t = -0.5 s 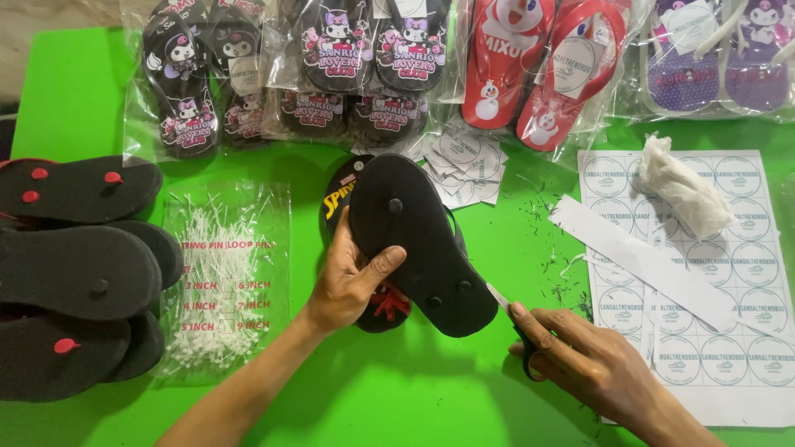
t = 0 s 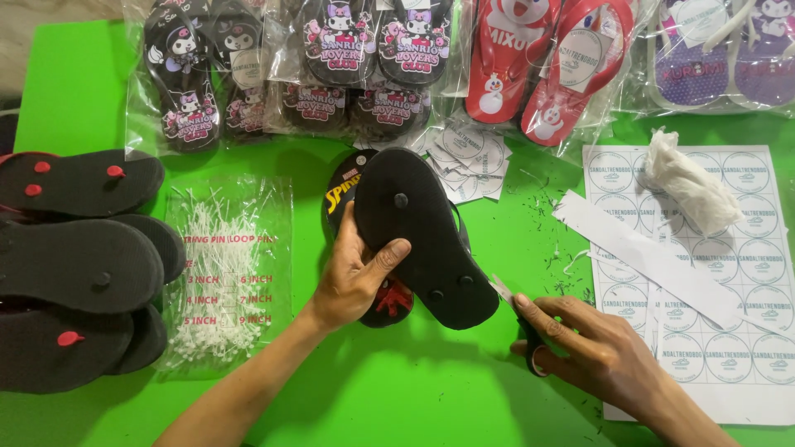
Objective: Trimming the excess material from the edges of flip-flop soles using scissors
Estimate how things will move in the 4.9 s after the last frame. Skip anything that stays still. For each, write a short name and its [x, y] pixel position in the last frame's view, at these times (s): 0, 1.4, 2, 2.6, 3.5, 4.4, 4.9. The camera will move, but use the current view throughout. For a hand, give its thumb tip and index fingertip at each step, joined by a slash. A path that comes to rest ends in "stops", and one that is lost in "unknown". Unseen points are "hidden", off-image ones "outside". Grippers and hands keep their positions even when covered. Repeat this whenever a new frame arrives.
left hand: [405, 241]/[389, 188] [403, 240]/[387, 186] [404, 243]/[391, 193] [408, 246]/[396, 198] [412, 251]/[401, 202] [408, 248]/[396, 200] [408, 248]/[395, 197]

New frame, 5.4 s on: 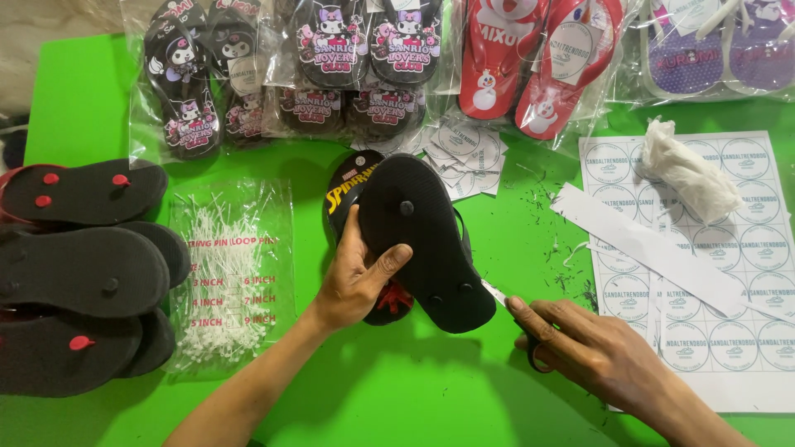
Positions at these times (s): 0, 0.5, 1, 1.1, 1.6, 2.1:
black-handled scissors: [520, 323] [519, 320] [517, 320] [517, 319] [519, 316] [534, 312]
right hand: [538, 343]/[514, 305] [529, 346]/[513, 306] [524, 345]/[511, 305] [521, 345]/[510, 305] [527, 340]/[513, 298] [520, 332]/[529, 288]

